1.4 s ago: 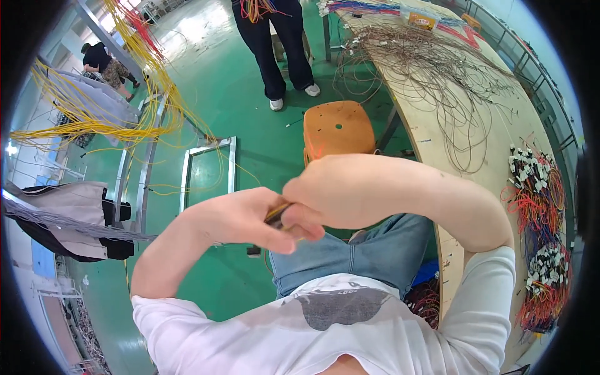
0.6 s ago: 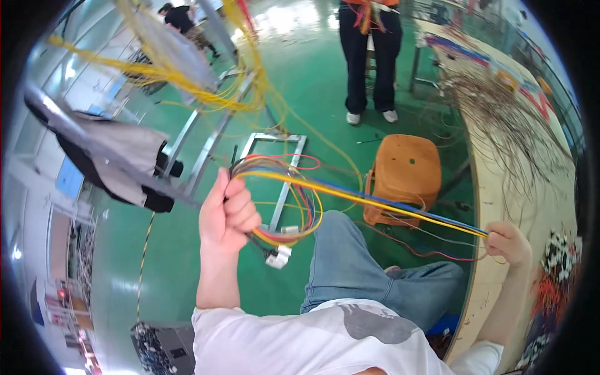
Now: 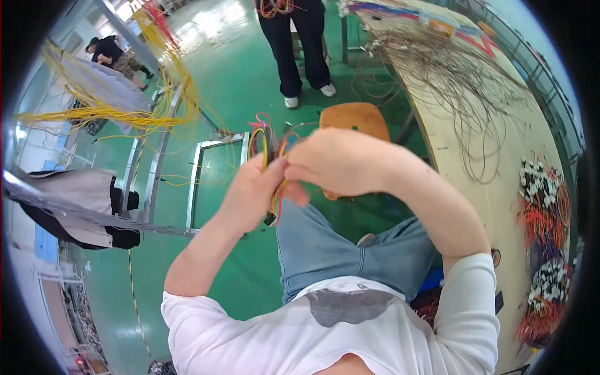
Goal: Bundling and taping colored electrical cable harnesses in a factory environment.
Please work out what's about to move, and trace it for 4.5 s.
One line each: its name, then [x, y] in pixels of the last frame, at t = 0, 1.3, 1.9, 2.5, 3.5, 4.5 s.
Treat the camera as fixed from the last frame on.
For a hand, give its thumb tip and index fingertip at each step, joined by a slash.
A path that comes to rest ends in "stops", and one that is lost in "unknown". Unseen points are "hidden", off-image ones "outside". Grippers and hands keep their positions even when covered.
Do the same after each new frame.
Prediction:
multicolored wire harness: [268, 169] [296, 192] [218, 203] [257, 185] [362, 188] [326, 163]
left hand: [285, 155]/[294, 169] [287, 160]/[299, 175] [159, 186]/[164, 199] [257, 161]/[265, 173] [370, 205]/[360, 156] [313, 133]/[312, 135]
right hand: [293, 183]/[311, 184] [306, 151]/[320, 161] [395, 147]/[404, 162] [292, 173]/[300, 176] [353, 182]/[360, 196] [340, 177]/[336, 155]

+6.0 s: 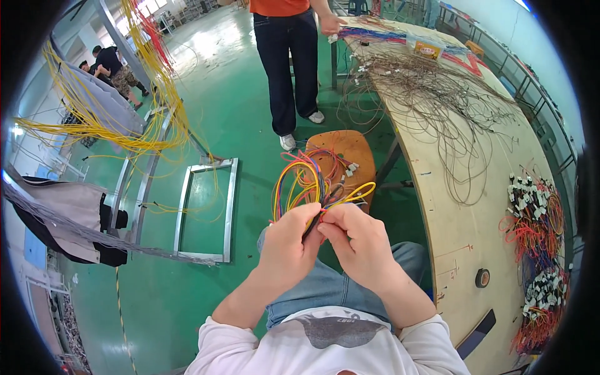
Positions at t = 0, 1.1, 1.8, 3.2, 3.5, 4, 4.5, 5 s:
multicolored wire harness: [307, 192] [331, 239] [346, 247] [343, 261] [354, 226] hidden [542, 198] hidden
multicolored wire harness: [325, 166] [325, 166] [325, 166] [325, 166] [325, 166] [325, 166] [325, 166] [313, 171]
left hand: [320, 229]/[316, 206] [331, 252]/[329, 243] [342, 243]/[336, 246] [323, 307]/[323, 310] [346, 273]/[348, 272] [372, 225]/[386, 200] [327, 253]/[328, 247] [321, 159]/[322, 150]
right hand: [325, 229]/[332, 219] [351, 249]/[352, 239] [362, 197]/[360, 209] [375, 279]/[377, 286] [353, 269]/[336, 230] unknown

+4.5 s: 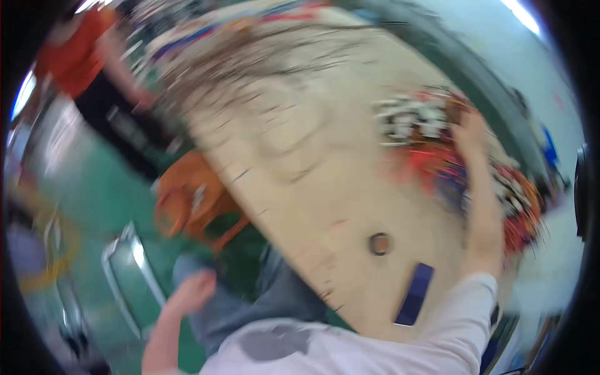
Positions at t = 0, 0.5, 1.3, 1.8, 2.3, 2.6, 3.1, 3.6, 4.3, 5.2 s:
multicolored wire harness: [173, 211] [180, 207] [151, 200] [326, 241] [327, 239] [330, 236] [322, 232] [312, 230] [313, 233] [357, 245]
black tape roll: [379, 245] [379, 245] [380, 240] [413, 300] [381, 254] [385, 267] [369, 313] [387, 292] [389, 284] [368, 308]
left hand: [212, 288]/[213, 280] [183, 189]/[182, 180] [115, 197]/[117, 185] [311, 285]/[322, 264] [337, 281]/[345, 265] [333, 280]/[345, 261] [332, 279]/[348, 269] [349, 282]/[358, 258] [351, 284]/[356, 268] [360, 303]/[367, 298]
right hand: [455, 125]/[464, 117] [408, 260]/[406, 237] [376, 265]/[386, 247] [418, 307]/[413, 302] [373, 260]/[375, 256] [368, 277]/[375, 274] [360, 307]/[370, 307] [371, 290]/[385, 282] [382, 283]/[394, 278] [359, 323]/[377, 310]

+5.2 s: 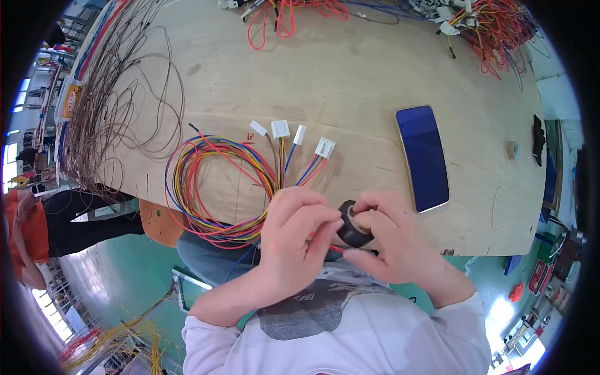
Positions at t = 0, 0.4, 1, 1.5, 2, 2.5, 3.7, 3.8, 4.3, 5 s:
black tape roll: [354, 223] [344, 214] [364, 186] [366, 188] [369, 189] [367, 189] [370, 191] [371, 192] [365, 186] [336, 203]
left hand: [336, 226]/[336, 218] [320, 220]/[322, 213] [310, 158]/[303, 156] [311, 154]/[306, 154] [316, 154]/[309, 153] [319, 150]/[316, 150] [323, 150]/[319, 148] [323, 149]/[320, 146] [322, 160]/[323, 149] [330, 197]/[326, 167]
right hand: [354, 249]/[362, 225] [354, 243]/[348, 213] [346, 169]/[357, 182] [346, 164]/[357, 177] [349, 163]/[363, 176] [349, 160]/[361, 173] [354, 162]/[367, 176] [351, 163]/[369, 174] [352, 162]/[361, 175] [341, 184]/[336, 178]

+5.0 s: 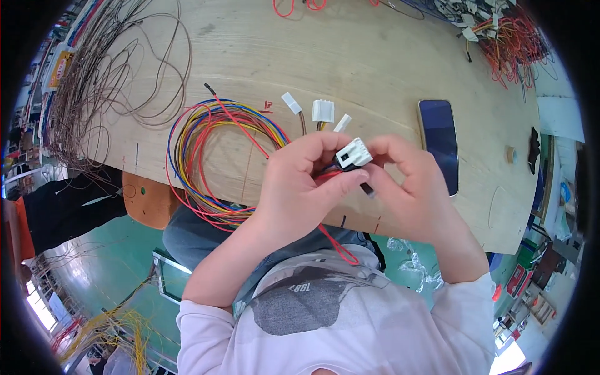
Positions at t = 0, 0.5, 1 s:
black tape roll: [366, 185] [343, 142] [324, 143]
left hand: [359, 179]/[355, 146] [352, 178]/[323, 117] [340, 169]/[352, 116]
right hand: [373, 165]/[367, 159] [366, 176]/[368, 154] [366, 203]/[368, 182]

